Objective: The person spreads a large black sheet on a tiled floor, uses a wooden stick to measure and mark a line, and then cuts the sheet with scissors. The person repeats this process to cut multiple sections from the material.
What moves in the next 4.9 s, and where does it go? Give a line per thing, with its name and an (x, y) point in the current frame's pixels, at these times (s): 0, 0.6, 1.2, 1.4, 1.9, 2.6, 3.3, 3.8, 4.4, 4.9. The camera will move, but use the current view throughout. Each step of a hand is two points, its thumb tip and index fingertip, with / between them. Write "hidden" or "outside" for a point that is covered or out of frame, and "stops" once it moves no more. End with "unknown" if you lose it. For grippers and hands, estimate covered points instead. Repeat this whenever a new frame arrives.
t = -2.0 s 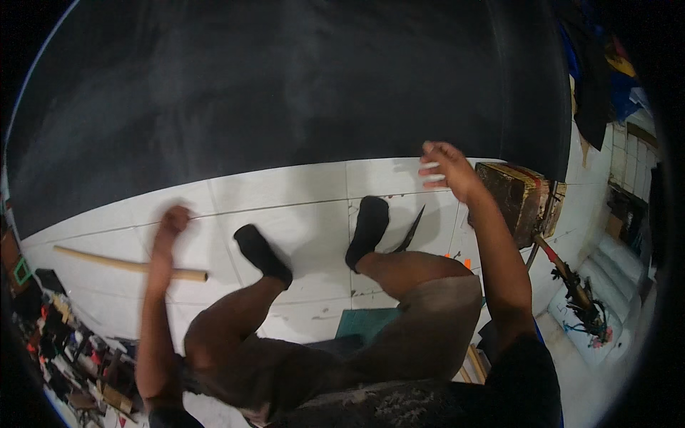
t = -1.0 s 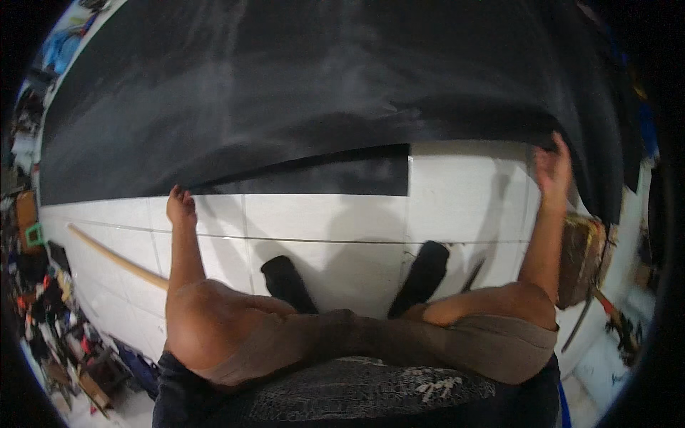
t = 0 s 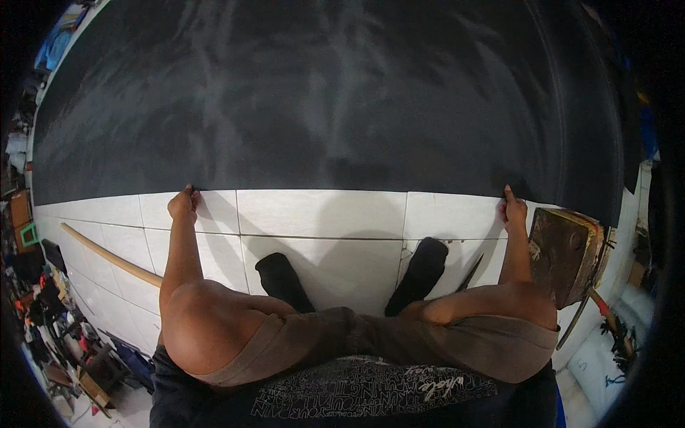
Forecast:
large black sheet: (321, 96) (315, 94) (355, 96) (332, 83) (130, 79) stops
long tan stick: (116, 260) (116, 260) (116, 260) (116, 260) (116, 260) (116, 260) (116, 260) (116, 260) (121, 264) (114, 119)
left hand: (189, 185)/(192, 188) (189, 187)/(192, 188) (245, 185)/(223, 156) (247, 189)/(225, 157) (260, 188)/(241, 158) (190, 237)/(168, 234) (242, 186)/(224, 156) (245, 188)/(228, 160) (175, 267)/(179, 276) (187, 112)/(193, 125)
right hand: (508, 185)/(507, 200) (507, 187)/(508, 199) (511, 190)/(511, 204) (514, 191)/(517, 203) (396, 195)/(389, 180) (402, 189)/(398, 165) (436, 169)/(443, 145) (409, 192)/(398, 178) (408, 201)/(404, 181) (406, 204)/(404, 183)

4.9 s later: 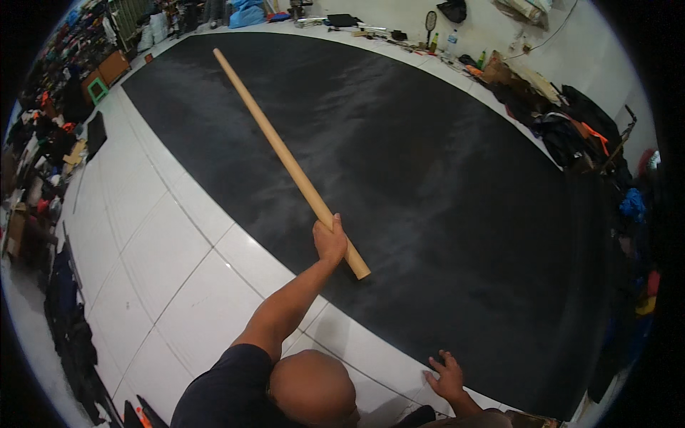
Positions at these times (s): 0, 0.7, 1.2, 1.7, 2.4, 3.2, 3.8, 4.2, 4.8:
long tan stick: (284, 155) (358, 171) (360, 155) (297, 121) (204, 154) (354, 130) (525, 256) (508, 260) (290, 231)
left hand: (337, 216)/(327, 225) (347, 217)/(333, 216) (316, 225)/(296, 208) (318, 227)/(301, 212) (319, 225)/(303, 214) (309, 230)/(292, 213) (300, 232)/(289, 211) (327, 255)/(311, 233) (296, 256)/(280, 248)
right hand: (425, 375)/(432, 361) (427, 380)/(433, 365) (385, 247)/(401, 224) (321, 175)/(329, 158) (236, 182)/(237, 165) (378, 223)/(391, 207) (480, 360)/(496, 355) (466, 354)/(482, 347) (382, 326)/(384, 304)

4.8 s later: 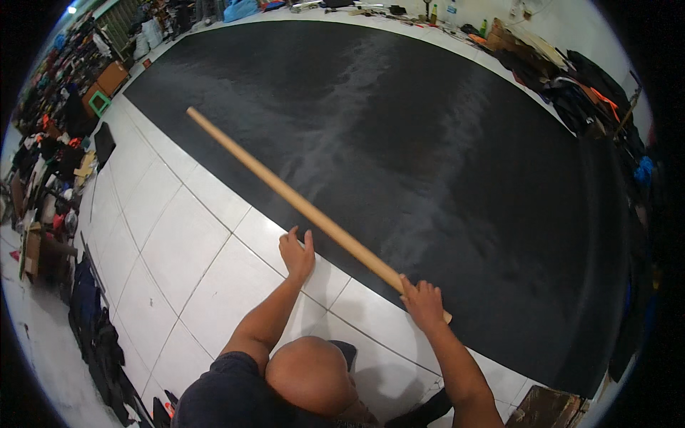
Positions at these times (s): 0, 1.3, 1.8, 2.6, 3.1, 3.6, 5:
long tan stick: (305, 209) (220, 269) stops
large black scissors: hidden hidden hidden (477, 409) (458, 391) (439, 373) (437, 363)
left hand: (313, 235)/(297, 228) (427, 332)/(442, 311) (430, 337)/(441, 326) (444, 341)/(451, 333) stops
right hand: (404, 300)/(405, 277) (497, 326)/(511, 316) (469, 392)/(479, 390) unknown

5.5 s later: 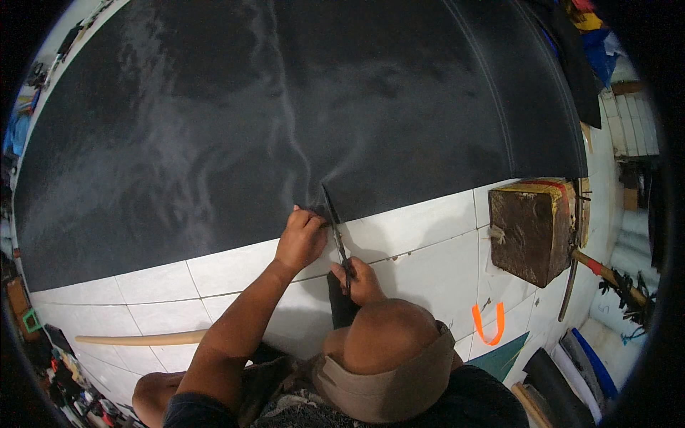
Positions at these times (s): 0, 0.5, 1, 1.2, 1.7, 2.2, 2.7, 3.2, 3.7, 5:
large black scissors: (338, 235) (332, 220) (325, 188) (320, 170) (318, 156) (307, 120) (298, 79) (287, 45) (280, 21) outside
left hand: (320, 234)/(323, 224) (319, 246)/(319, 222) (317, 248)/(318, 224) (316, 250)/(319, 223) (326, 259)/(330, 222) (329, 256)/(334, 224) (330, 261)/(335, 229) (327, 261)/(333, 231) (327, 258)/(334, 227) (296, 88)/(279, 74)
right hand: (333, 265)/(342, 275) (327, 246)/(336, 259) (319, 215)/(328, 230) (313, 194)/(323, 211) (310, 179)/(321, 197) (301, 138)/(310, 160) (291, 94)/(303, 114) (278, 56)/(291, 75) (269, 29)/(279, 43) (266, 3)/(277, 15)

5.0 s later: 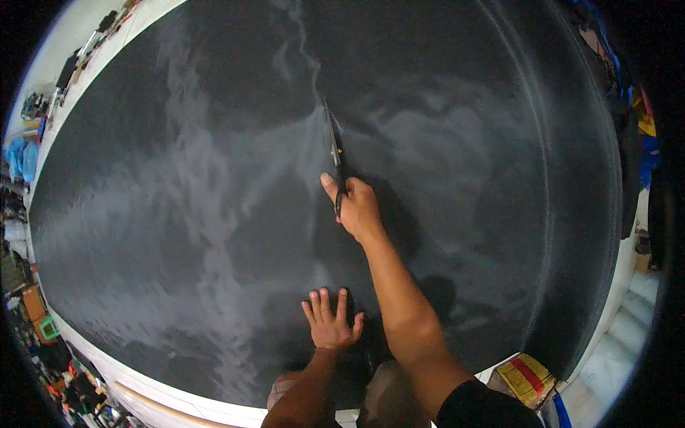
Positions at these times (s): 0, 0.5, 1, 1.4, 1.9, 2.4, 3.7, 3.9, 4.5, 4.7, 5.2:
black sheet on a roll: hidden hidden hidden hidden hidden hidden (507, 201) (507, 201) (507, 201) (507, 201) (483, 190)
large black scissors: (336, 153) (327, 82) (321, 80) (313, 29) outside outside (450, 267) (471, 356) (432, 394) (452, 392) hidden
left hand: (361, 313)/(343, 290) (363, 317)/(347, 295) (290, 91)/(271, 75) (296, 100)/(277, 80) (294, 107)/(276, 90) (300, 118)/(281, 98) (247, 334)/(245, 311) (240, 405)/(233, 397) (242, 425)/(227, 413) outside outside
right hand: (324, 178)/(341, 200) (312, 100)/(329, 124) (311, 108)/(328, 130) (307, 66)/(321, 89) (296, 23)/(310, 42) outside (419, 273)/(440, 260) (440, 359)/(453, 349) (420, 387)/(423, 383) (418, 366)/(422, 357) (421, 372)/(424, 361)

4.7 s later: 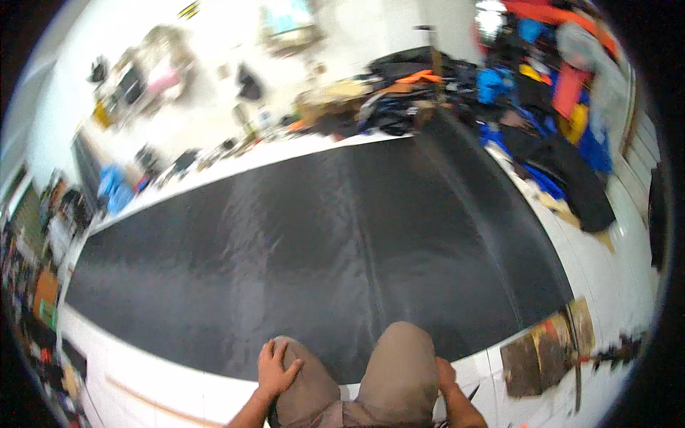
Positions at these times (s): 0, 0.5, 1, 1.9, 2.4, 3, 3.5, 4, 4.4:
black sheet on a roll: (455, 235) (439, 243) (457, 191) (425, 153) (405, 149) (346, 140) (250, 144) (156, 160) (115, 182)
left hand: (292, 363)/(279, 345) (289, 419)/(278, 393) (394, 319)/(376, 316) (465, 175)/(458, 184) (138, 386)/(143, 393) (81, 295)/(85, 302) (73, 267)/(75, 271) (65, 243)/(67, 246) (56, 281)/(57, 286)
right hand: (424, 368)/(427, 365) (422, 352)/(424, 352) (539, 242)/(529, 258) (458, 161)/(462, 169) (439, 132)/(449, 158) (266, 139)/(287, 159) (154, 175)/(163, 189) (108, 200)/(112, 208) (85, 209)/(89, 213)

